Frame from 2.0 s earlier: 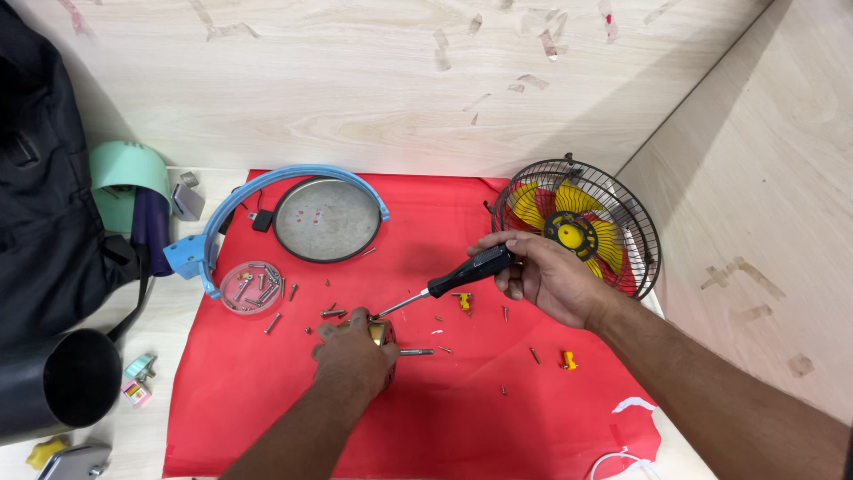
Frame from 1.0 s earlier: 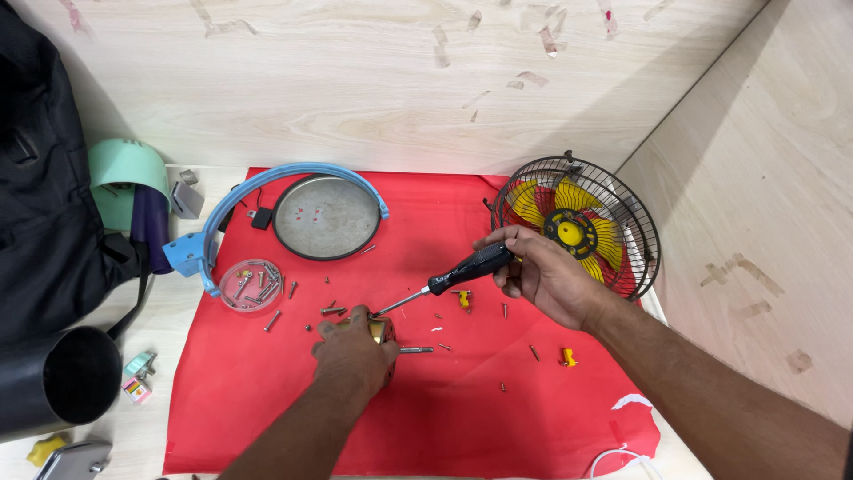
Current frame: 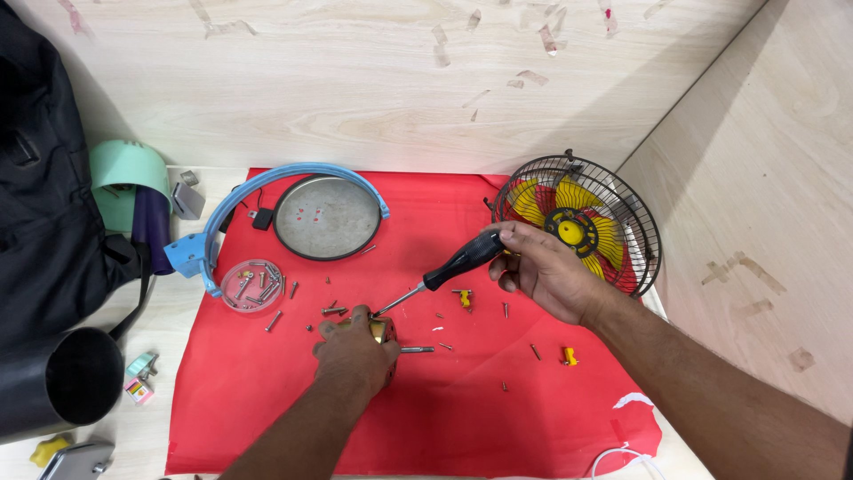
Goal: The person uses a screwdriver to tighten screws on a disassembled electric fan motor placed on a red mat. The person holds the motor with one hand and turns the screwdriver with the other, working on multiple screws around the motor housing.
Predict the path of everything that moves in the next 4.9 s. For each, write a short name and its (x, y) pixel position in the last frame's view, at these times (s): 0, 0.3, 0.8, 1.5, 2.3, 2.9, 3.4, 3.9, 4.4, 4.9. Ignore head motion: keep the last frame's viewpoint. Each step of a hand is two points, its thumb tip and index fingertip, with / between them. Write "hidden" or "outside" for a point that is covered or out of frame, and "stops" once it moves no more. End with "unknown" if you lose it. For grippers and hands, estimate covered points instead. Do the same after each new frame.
black-handled screwdriver: (443, 273) (444, 273) (445, 275) (447, 278) (451, 290) (455, 296) (455, 297) (455, 296) (454, 308) (455, 309)
left hand: (395, 349)/(364, 313) (395, 351)/(365, 315) (394, 352)/(363, 314) (393, 351)/(364, 314) (393, 350)/(365, 313) (394, 349)/(346, 315) (394, 350)/(350, 311) (392, 351)/(356, 309) (392, 350)/(363, 313) (392, 349)/(363, 312)
right hand: (506, 232)/(483, 236) (515, 233)/(481, 228) (512, 232)/(478, 232) (509, 235)/(487, 247) (488, 262)/(502, 291) (492, 306)/(493, 280) (488, 304)/(498, 290) (492, 305)/(496, 288) (491, 319)/(504, 305) (488, 322)/(500, 310)

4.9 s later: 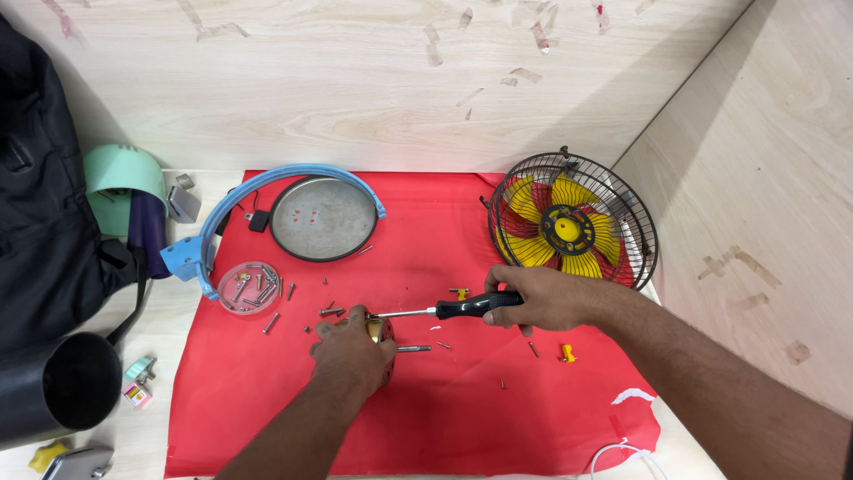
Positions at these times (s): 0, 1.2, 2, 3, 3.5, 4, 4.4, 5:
black-handled screwdriver: (453, 308) (449, 296) stops
right hand: (486, 321)/(498, 309) (478, 290)/(488, 290) (481, 306)/(488, 280) (481, 295)/(486, 268) (483, 308)/(479, 269) (476, 304)/(480, 268) (475, 293)/(490, 282) (480, 302)/(485, 270)

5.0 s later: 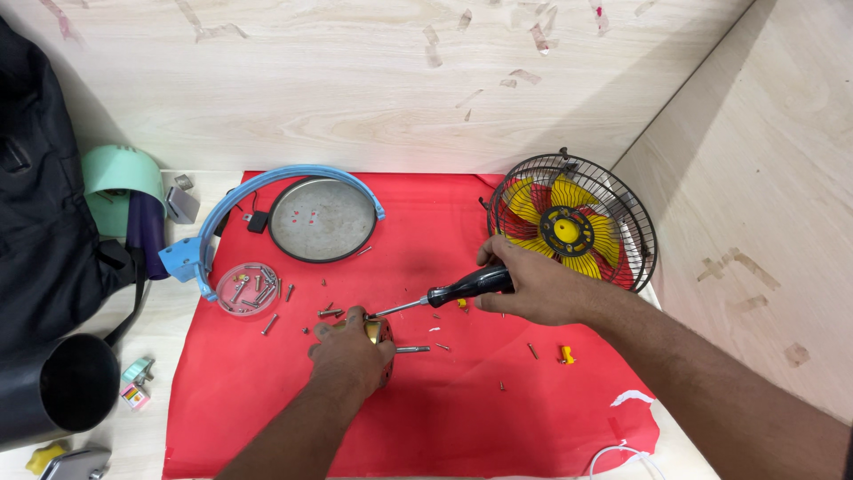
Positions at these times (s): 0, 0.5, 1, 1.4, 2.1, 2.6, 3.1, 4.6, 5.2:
right hand: (480, 303)/(485, 271) (489, 306)/(487, 267) (479, 300)/(479, 268) (478, 312)/(487, 282) (480, 309)/(486, 285) (475, 302)/(490, 288) (475, 295)/(486, 278) (478, 302)/(478, 267) (480, 276)/(476, 255)

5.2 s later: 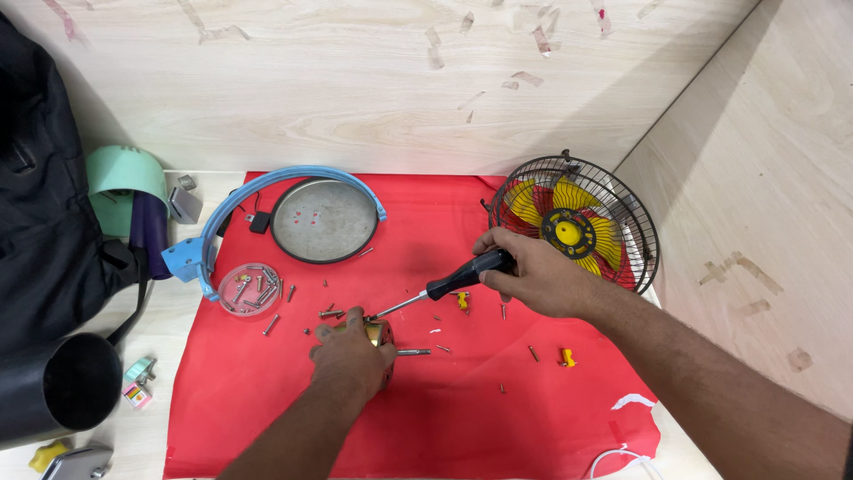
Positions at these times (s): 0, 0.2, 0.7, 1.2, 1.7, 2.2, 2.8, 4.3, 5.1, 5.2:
black-handled screwdriver: (445, 284) (445, 287) (445, 288) (439, 287) (437, 287) (436, 283) (442, 293) (423, 288) (402, 288) (400, 289)
round metal fan motor: (375, 348) (374, 348) (374, 349) (375, 349) (375, 349) (375, 349) (377, 348) (340, 330) (334, 322) (336, 323)
left hand: (390, 355)/(359, 314) (392, 353)/(359, 314) (390, 354)/(357, 315) (390, 354)/(360, 316) (391, 354)/(359, 316) (391, 352)/(359, 313) (392, 351)/(361, 313) (347, 325)/(316, 294) (345, 320)/(322, 277) (344, 320)/(322, 279)
right hand: (480, 277)/(477, 256) (480, 277)/(482, 262) (482, 265)/(479, 259) (492, 250)/(459, 250) (494, 237)/(457, 252) (499, 242)/(463, 248) (464, 292)/(475, 274) (454, 304)/(455, 281) (438, 311)/(431, 273) (435, 310)/(428, 271)

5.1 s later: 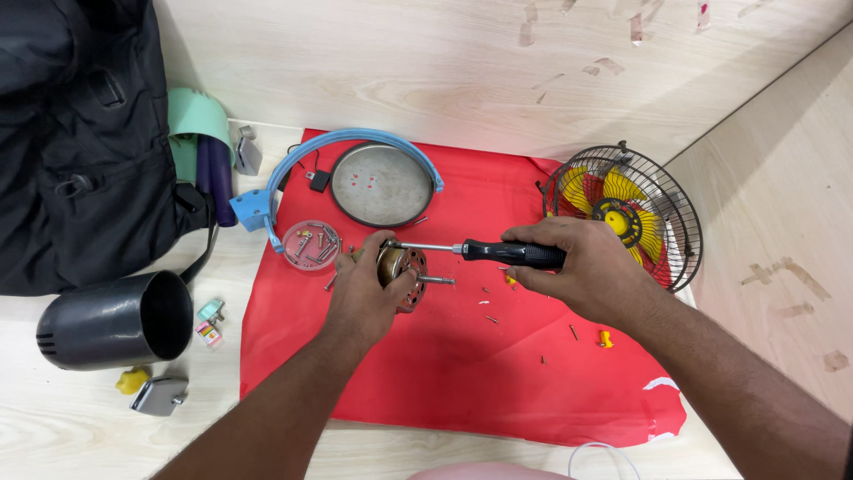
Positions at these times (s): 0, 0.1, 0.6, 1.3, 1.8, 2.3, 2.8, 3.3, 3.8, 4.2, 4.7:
black-handled screwdriver: (480, 251) (480, 251) (492, 260) (495, 264) (485, 265) (476, 271) (465, 275) (488, 266) stops
round metal fan motor: (400, 279) (401, 279) (410, 287) (412, 292) (403, 291) (398, 296) (404, 301) (405, 293) (411, 297) (409, 299) (412, 305)
left hand: (412, 277)/(390, 234) (411, 277)/(389, 237) (424, 286)/(394, 244) (423, 289)/(394, 252) (415, 292)/(389, 249) (409, 295)/(386, 254) (412, 301)/(395, 258) (415, 292)/(392, 252) (422, 294)/(397, 255) (419, 301)/(391, 260) (423, 307)/(392, 266)
right hand: (515, 275)/(509, 239) (514, 273)/(507, 236) (524, 283)/(526, 255) (538, 291)/(522, 250) (518, 280)/(514, 266) (507, 297)/(500, 258) (499, 303)/(493, 265) (522, 289)/(517, 256) (525, 289)/(512, 255) (535, 279)/(534, 259) (541, 252)/(540, 252)

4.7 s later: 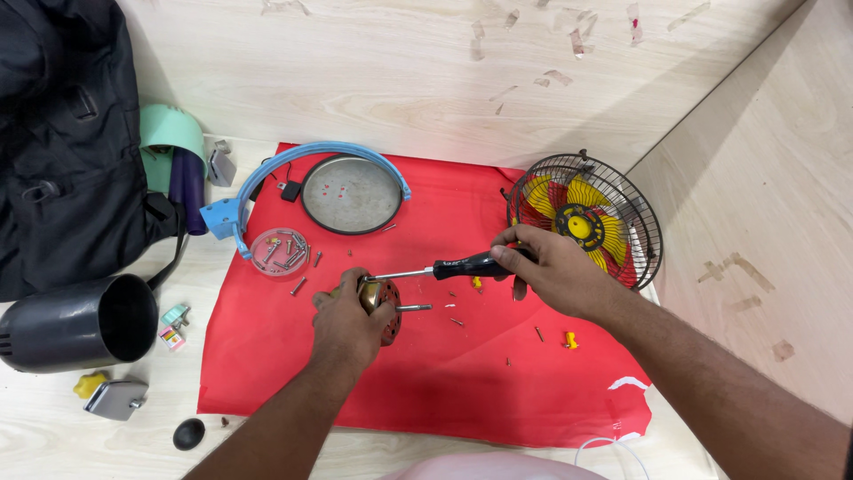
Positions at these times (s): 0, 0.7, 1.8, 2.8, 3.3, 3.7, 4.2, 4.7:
left hand: (389, 312)/(360, 273) (392, 315)/(364, 279) (389, 320)/(359, 280) (386, 316)/(343, 278) (388, 317)/(344, 286) stops
right hand: (496, 255)/(498, 256) (498, 264)/(496, 244) (508, 224)/(481, 208) (492, 247)/(486, 265) (486, 272)/(478, 249) (481, 257)/(482, 259) (487, 273)/(481, 251) (486, 273)/(480, 248)

